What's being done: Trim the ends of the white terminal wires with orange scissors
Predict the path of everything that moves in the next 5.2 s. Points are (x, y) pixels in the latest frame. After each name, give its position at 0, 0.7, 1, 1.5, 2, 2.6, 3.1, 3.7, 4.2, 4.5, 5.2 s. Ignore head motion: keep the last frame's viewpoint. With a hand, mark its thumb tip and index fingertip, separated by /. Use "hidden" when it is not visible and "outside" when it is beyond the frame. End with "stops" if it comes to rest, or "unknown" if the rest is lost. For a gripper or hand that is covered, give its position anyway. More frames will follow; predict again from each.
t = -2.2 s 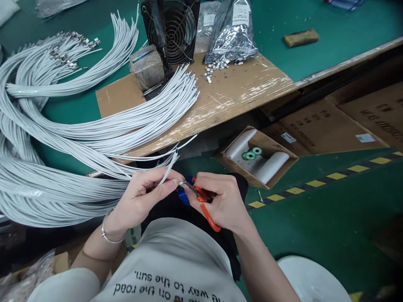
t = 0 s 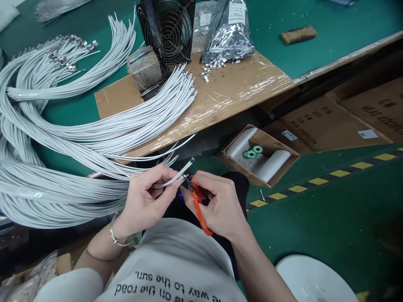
orange-handled scissors: (196, 195) (196, 193) (194, 192) (186, 191) (300, 166) (237, 173) (206, 176) (209, 178) (211, 180) (215, 174) (208, 188)
small bunch of white wires: (176, 177) (182, 177) (168, 174) (148, 166) (124, 172) (156, 160) (162, 165) (165, 167) (163, 168) (175, 173) (156, 170)
left hand: (182, 179)/(182, 187) (174, 177)/(182, 176) (180, 178)/(180, 188) (170, 174)/(162, 191) (153, 171)/(154, 188) (174, 161)/(176, 175) (179, 169)/(173, 180) (182, 174)/(172, 180) (181, 176)/(174, 182) (179, 173)/(176, 184) (171, 166)/(176, 177)
right hand: (185, 190)/(206, 202) (190, 188)/(202, 203) (190, 189)/(207, 202) (183, 183)/(196, 199) (276, 151)/(280, 178) (216, 160)/(216, 180) (180, 169)/(171, 169) (179, 173)/(174, 176) (184, 175)/(183, 187) (185, 172)/(181, 177) (188, 177)/(212, 196)

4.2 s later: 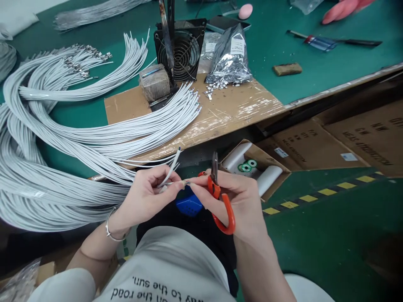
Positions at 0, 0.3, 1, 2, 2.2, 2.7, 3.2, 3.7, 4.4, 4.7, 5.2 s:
orange-handled scissors: (215, 189) (219, 184) (210, 197) (199, 199) (200, 200) (247, 179) (197, 194) (196, 196) (212, 191) (213, 181) (194, 196)
small bunch of white wires: (169, 174) (181, 180) (163, 176) (160, 179) (160, 179) (145, 174) (154, 171) (155, 173) (152, 176) (150, 173) (153, 175)
left hand: (187, 184)/(179, 189) (184, 180)/(180, 191) (178, 174)/(181, 184) (181, 184)/(181, 193) (183, 185)/(182, 194) (175, 173)/(176, 181) (177, 172)/(177, 181) (179, 175)/(178, 184) (178, 179)/(180, 186) (175, 173)/(175, 182) (176, 176)/(177, 183)
right hand: (189, 183)/(188, 194) (190, 180)/(187, 185) (192, 185)/(214, 204) (190, 191)/(212, 205) (194, 191)/(214, 209) (226, 159)/(229, 187) (187, 184)/(205, 202) (189, 189)/(207, 204) (207, 170)/(212, 197) (201, 169)/(213, 191) (190, 187)/(207, 204)

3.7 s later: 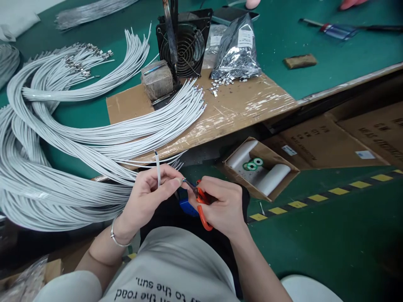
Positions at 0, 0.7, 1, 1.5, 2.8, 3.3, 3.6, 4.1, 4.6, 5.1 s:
orange-handled scissors: (201, 198) (218, 193) (218, 183) (199, 198) (196, 197) (205, 195) (199, 200) (198, 200) (198, 202) (262, 179)
small bunch of white wires: (159, 175) (156, 178) (153, 175) (156, 177) (159, 179) (159, 178) (162, 182) (161, 182) (160, 183) (138, 187)
left hand: (184, 177)/(183, 186) (182, 182)/(184, 188) (179, 175)/(179, 184) (180, 178)/(181, 186) (186, 182)/(189, 189) (180, 173)/(182, 181) (182, 176)/(183, 184) (183, 176)/(183, 184) (183, 177)/(183, 185) (169, 174)/(174, 178)
right hand: (194, 190)/(213, 207) (213, 171)/(218, 200) (206, 170)/(219, 193) (195, 188)/(213, 207) (188, 184)/(195, 204) (189, 182)/(206, 202) (190, 190)/(210, 208) (192, 192)/(209, 211) (193, 191)/(212, 213) (237, 163)/(227, 165)

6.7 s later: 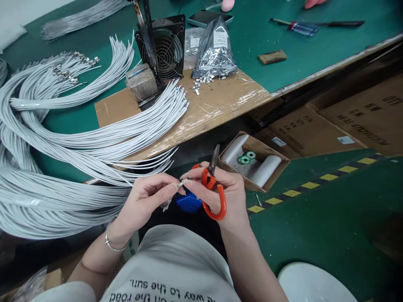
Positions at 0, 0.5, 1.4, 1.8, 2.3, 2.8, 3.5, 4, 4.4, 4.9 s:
orange-handled scissors: (210, 180) (234, 185) (208, 204) (207, 203) (212, 195) (210, 196) (237, 192) (238, 191) (235, 191) (234, 190)
small bunch of white wires: (176, 186) (185, 196) (182, 192) (182, 191) (169, 186) (169, 185) hidden hidden hidden hidden
small bunch of white wires: hidden hidden hidden hidden hidden hidden hidden (158, 153) (163, 157) (178, 158)
left hand: (180, 184)/(183, 196) (192, 191)/(189, 202) (188, 189)/(190, 195) (187, 185)/(191, 194) (175, 179)/(179, 196) (174, 178)/(178, 195) (135, 157)/(130, 145) (127, 164)/(130, 159) (136, 164)/(139, 163) (152, 172)/(147, 174)
right hand: (179, 180)/(181, 180) (208, 169)/(219, 188) (192, 199)/(221, 211) (191, 194)/(223, 210) (190, 181)/(224, 204) (193, 182)/(222, 205) (218, 178)/(229, 205) (219, 177)/(229, 204) (210, 181)/(226, 204) (212, 179)/(225, 204)

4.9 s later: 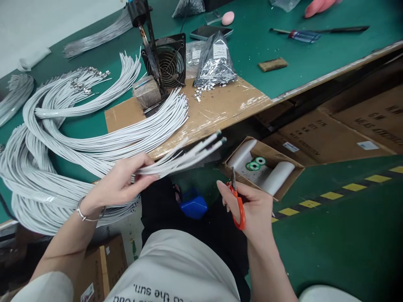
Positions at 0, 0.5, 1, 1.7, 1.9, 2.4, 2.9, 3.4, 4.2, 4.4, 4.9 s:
orange-handled scissors: (235, 194) (222, 190) (189, 185) (207, 180) (199, 194) (192, 204) (194, 204) (194, 204) (216, 193) (232, 190) (220, 192)
small bunch of white wires: (179, 161) (167, 176) (161, 173) (157, 172) (154, 174) (153, 175) (156, 177) (157, 178) (158, 173) stops
left hand: (154, 173)/(150, 175) (173, 188)/(170, 191) (169, 182)/(168, 187) (169, 177)/(175, 179) (170, 179)/(174, 182) (172, 180)/(174, 186) (176, 183)/(177, 188) (177, 183)/(178, 188) (173, 178)/(178, 181) (172, 174)/(179, 178) (173, 176)/(172, 183)
right hand: (212, 182)/(227, 208) (198, 181)/(199, 191) (168, 183)/(175, 189) (195, 170)/(197, 195) (178, 190)/(196, 202) (173, 198)/(199, 209) (183, 196)/(206, 208) (185, 199)/(204, 212) (192, 184)/(209, 201) (207, 177)/(221, 202) (198, 183)/(197, 190)

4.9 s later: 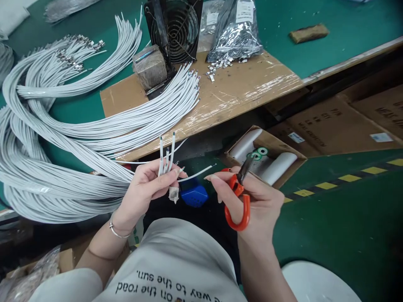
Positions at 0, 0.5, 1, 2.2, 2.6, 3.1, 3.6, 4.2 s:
orange-handled scissors: (237, 187) (213, 190) (226, 180) (215, 184) (210, 190) (203, 193) (203, 196) (233, 177)
small bunch of white wires: (166, 164) (176, 171) (169, 170) (161, 167) (161, 166) (162, 169) (162, 169) (167, 173)
left hand: (182, 169)/(180, 175) (195, 185)/(183, 188) (187, 179)/(184, 186) (180, 171)/(179, 189) (180, 171)/(186, 179) (180, 174)/(185, 179) (181, 177)/(185, 181) (187, 181)/(192, 190)
right hand: (209, 176)/(208, 184) (191, 178)/(189, 185) (201, 167)/(197, 183) (191, 175)/(189, 183) (189, 180)/(201, 195) (194, 190)/(213, 203) (196, 191)/(218, 206) (204, 164)/(211, 183)

